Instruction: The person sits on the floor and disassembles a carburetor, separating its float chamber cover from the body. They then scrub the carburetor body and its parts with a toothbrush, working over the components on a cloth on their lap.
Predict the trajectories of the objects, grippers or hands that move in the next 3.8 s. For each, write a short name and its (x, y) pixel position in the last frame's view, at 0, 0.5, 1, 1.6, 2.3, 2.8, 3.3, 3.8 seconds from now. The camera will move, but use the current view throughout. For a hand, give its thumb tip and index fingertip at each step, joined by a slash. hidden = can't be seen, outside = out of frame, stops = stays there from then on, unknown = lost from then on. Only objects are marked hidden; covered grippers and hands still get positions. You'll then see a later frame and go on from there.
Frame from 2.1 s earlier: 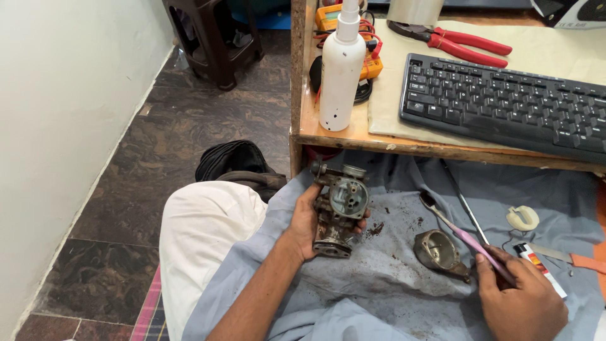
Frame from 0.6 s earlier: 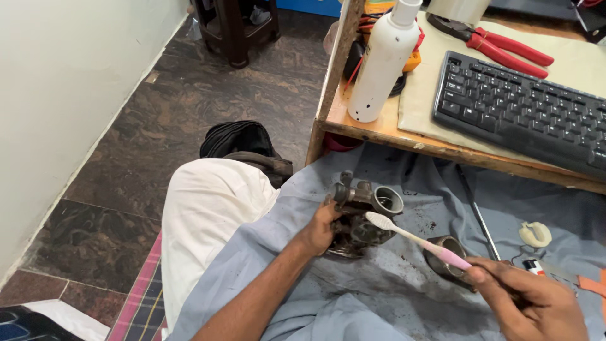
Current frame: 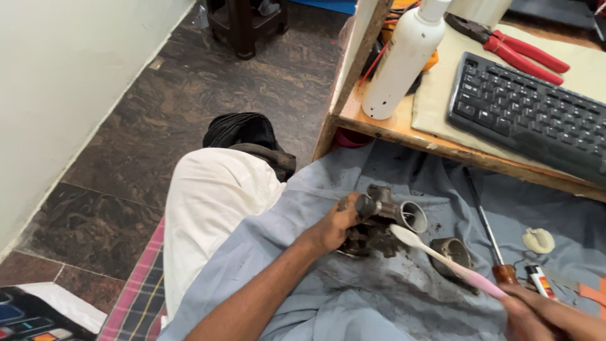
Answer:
metal carburetor body: (381, 222) (383, 221) (386, 222) (377, 218) (361, 207) (357, 202) (351, 198) (351, 199)
pink and white toothbrush: (454, 267) (471, 272) (457, 265) (472, 275) (448, 261) (405, 257) (392, 259) (412, 250)
left hand: (358, 213)/(375, 212) (359, 215)/(374, 214) (370, 214)/(384, 217) (359, 214)/(378, 205) (327, 178)/(386, 231) (327, 177)/(383, 222) (330, 173)/(381, 208) (334, 172)/(383, 199)
right hand: (506, 299)/(504, 284) (520, 302)/(519, 290) (507, 298)/(513, 287) (524, 313)/(526, 302) (471, 292)/(469, 280) (425, 289)/(415, 287) (406, 298)/(398, 301) (428, 286)/(419, 282)

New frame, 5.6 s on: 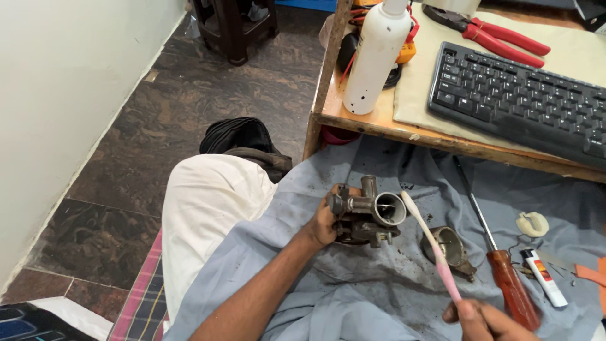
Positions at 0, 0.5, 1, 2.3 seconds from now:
metal carburetor body: (365, 214) (376, 232) (374, 228) (352, 228)
pink and white toothbrush: hidden hidden (498, 252) (536, 235)
left hand: (342, 203)/(358, 201) (360, 225)/(374, 225) (355, 221)/(378, 217) (341, 216)/(355, 210)

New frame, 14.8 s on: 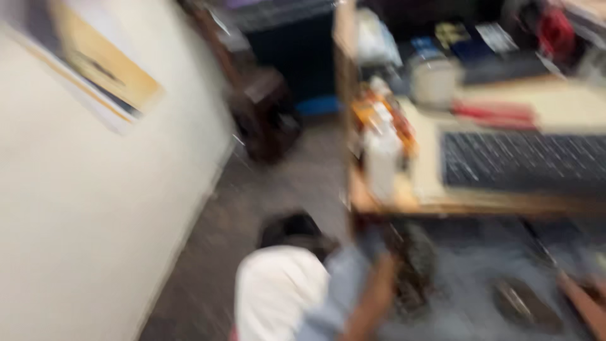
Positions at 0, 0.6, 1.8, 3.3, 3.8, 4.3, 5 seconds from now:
pink and white toothbrush: hidden outside outside (602, 288) stops
left hand: (378, 241)/(390, 239) (398, 254)/(424, 266) (395, 251)/(419, 262) stops

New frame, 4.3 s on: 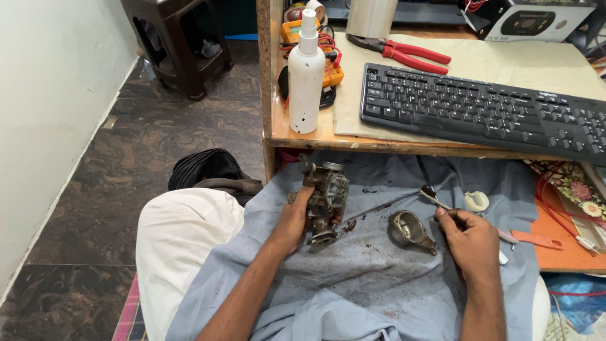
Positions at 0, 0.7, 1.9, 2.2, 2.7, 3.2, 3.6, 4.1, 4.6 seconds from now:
pink and white toothbrush: (460, 214) (461, 214) (457, 218) (458, 216) (473, 212) (367, 220) (351, 210) (353, 214) (332, 209)
right hand: (439, 211)/(440, 213) (440, 212)/(441, 214) (440, 214)/(446, 208) (442, 215)/(448, 204) (453, 205)/(455, 196) (354, 218)/(353, 207) (342, 204)/(342, 190) (343, 210)/(342, 198) (331, 214)/(327, 183)

